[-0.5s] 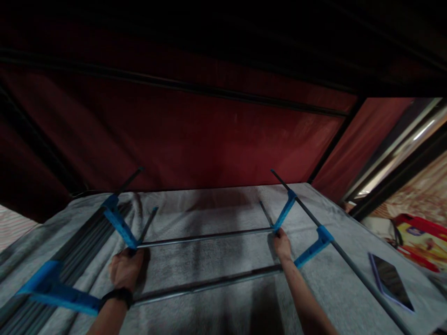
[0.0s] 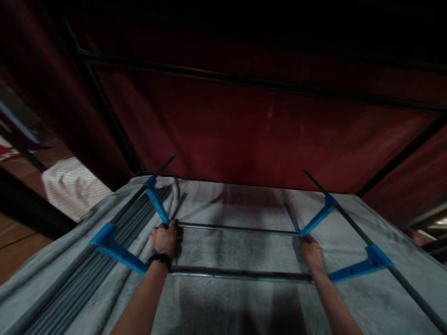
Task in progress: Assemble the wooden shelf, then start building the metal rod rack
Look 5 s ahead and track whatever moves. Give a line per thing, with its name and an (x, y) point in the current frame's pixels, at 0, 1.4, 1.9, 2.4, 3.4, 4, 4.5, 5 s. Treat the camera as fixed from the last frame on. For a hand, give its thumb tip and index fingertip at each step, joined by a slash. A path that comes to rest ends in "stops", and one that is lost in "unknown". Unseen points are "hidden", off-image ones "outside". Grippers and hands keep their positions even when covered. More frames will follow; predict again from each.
metal rack frame with blue brackets: (239, 274) (239, 273) (239, 273) (237, 265) (232, 269) (236, 265) (236, 268) (230, 266)
left hand: (173, 221)/(172, 230) (173, 223)/(173, 224) (174, 223)/(173, 222) (178, 248)/(178, 237) (153, 264)/(147, 263) (154, 256)/(148, 266) (152, 261)/(153, 261) (154, 275)/(151, 266)
right hand: (305, 242)/(301, 238) (302, 242)/(300, 234) (302, 243)/(300, 235) (294, 252)/(296, 238) (321, 294)/(328, 277) (320, 283)/(315, 268) (319, 284)/(314, 270) (307, 286)/(312, 268)

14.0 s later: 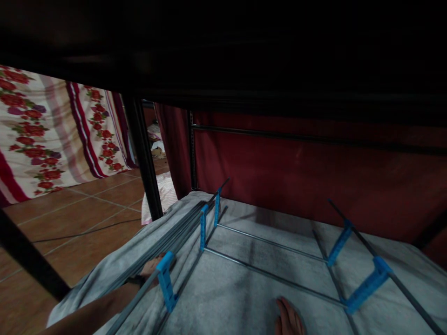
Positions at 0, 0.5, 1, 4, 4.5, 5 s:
metal rack frame with blue brackets: (267, 274) (267, 274) (267, 274) hidden (268, 272) (267, 284)
gray metal rod: hidden hidden (232, 197) (230, 258) stops

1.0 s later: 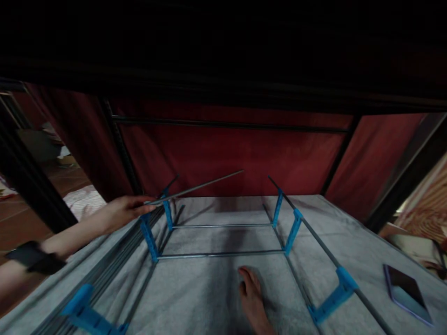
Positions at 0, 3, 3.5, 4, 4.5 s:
metal rack frame with blue brackets: (222, 254) hidden (225, 255) (225, 266) (225, 283)
gray metal rod: (171, 196) (177, 260) stops
left hand: (155, 202)/(156, 205) (181, 263)/(171, 259) (156, 252)/(157, 252) (147, 267)/(148, 265) (138, 283)/(139, 282)

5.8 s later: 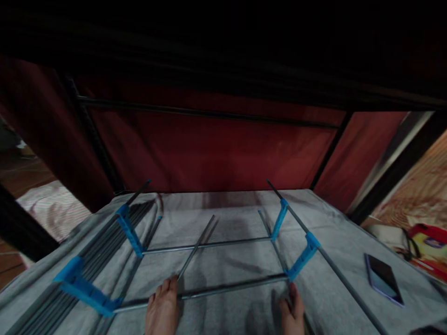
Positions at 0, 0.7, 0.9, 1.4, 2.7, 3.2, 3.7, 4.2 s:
metal rack frame with blue brackets: (213, 290) (230, 286) (232, 285) hidden (243, 280) stops
gray metal rod: (180, 276) (223, 243) (225, 242) (218, 225) (215, 221) (214, 219) (212, 215) (208, 210)
left hand: (163, 300)/(175, 279) (217, 250)/(222, 244) (221, 244)/(222, 239) (217, 230)/(219, 224) (218, 223)/(222, 216) (217, 221)/(222, 214) (218, 218)/(222, 212) (217, 214)/(222, 209)
right hand: (281, 301)/(287, 289) (274, 238)/(281, 227) (277, 231)/(286, 220) unknown

